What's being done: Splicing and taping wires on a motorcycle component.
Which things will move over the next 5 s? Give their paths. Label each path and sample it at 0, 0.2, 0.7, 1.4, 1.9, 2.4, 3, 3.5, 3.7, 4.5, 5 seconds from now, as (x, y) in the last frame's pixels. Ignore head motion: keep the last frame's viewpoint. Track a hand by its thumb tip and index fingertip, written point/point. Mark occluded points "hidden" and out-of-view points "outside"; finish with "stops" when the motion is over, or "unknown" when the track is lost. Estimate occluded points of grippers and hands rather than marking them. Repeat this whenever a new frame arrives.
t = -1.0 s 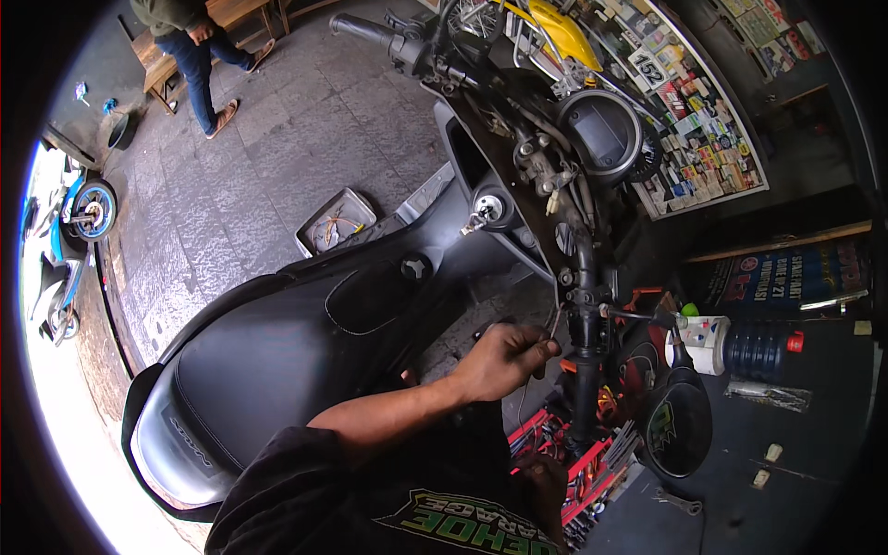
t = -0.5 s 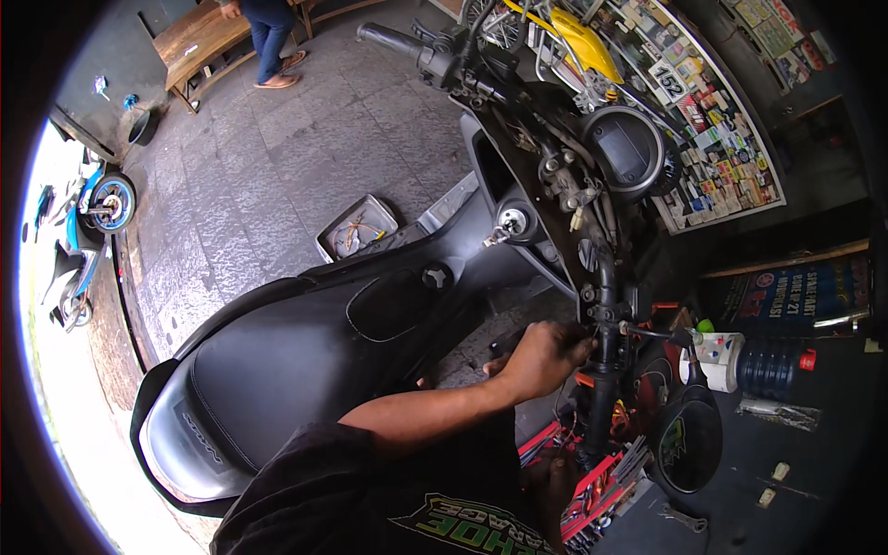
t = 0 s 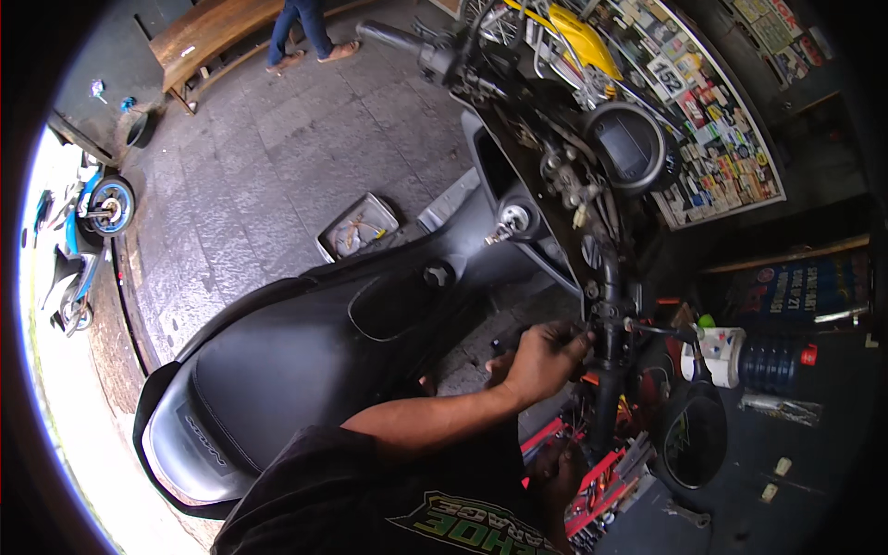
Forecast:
thin black-sleeved electrical wire with red leads: (574, 375) (580, 376) (582, 393) (591, 363) (592, 345) (583, 324) (593, 324) (584, 317) (579, 310) (561, 303) (593, 317)
left hand: (591, 334)/(586, 349) (594, 325)/(588, 342) (598, 330)/(587, 346) (590, 331)/(578, 346) (614, 266)/(642, 264) (585, 259)/(616, 257) (594, 258)/(590, 225) (591, 270)/(585, 206) (574, 269)/(586, 216) (560, 262)/(571, 246) (579, 278)/(592, 267)
right hand: (569, 452)/(557, 451) (572, 439)/(559, 430) (562, 437)/(557, 418) (578, 390)/(587, 370) (572, 375)/(576, 352) (569, 355)/(565, 338) (593, 343)/(581, 326) (583, 327)/(571, 316) (567, 326)/(559, 320) (543, 325)/(554, 315) (572, 337)/(588, 318)

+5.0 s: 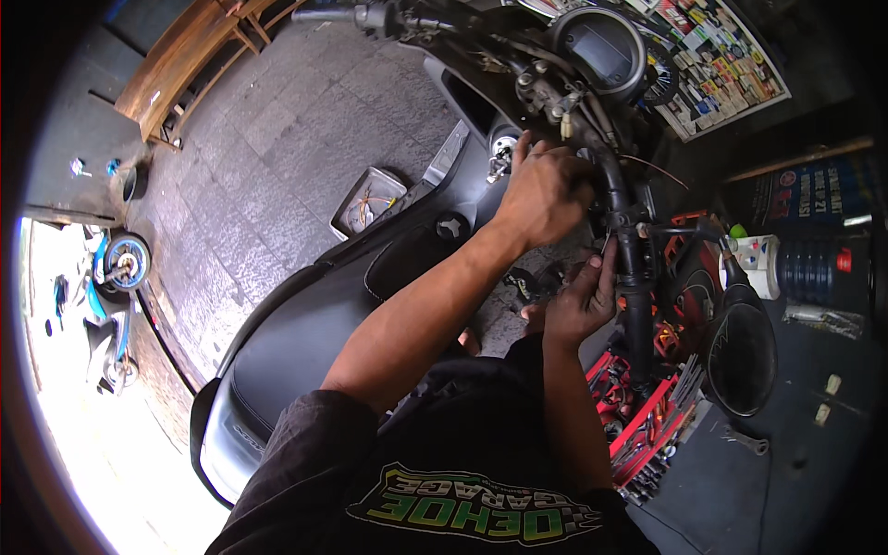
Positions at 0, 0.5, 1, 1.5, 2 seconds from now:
left hand: (581, 193)/(594, 179) (597, 183)/(598, 174) stops
right hand: (590, 259)/(604, 236) (599, 245)/(615, 220) (594, 252)/(608, 211) (585, 245)/(601, 208) (577, 240)/(579, 227)

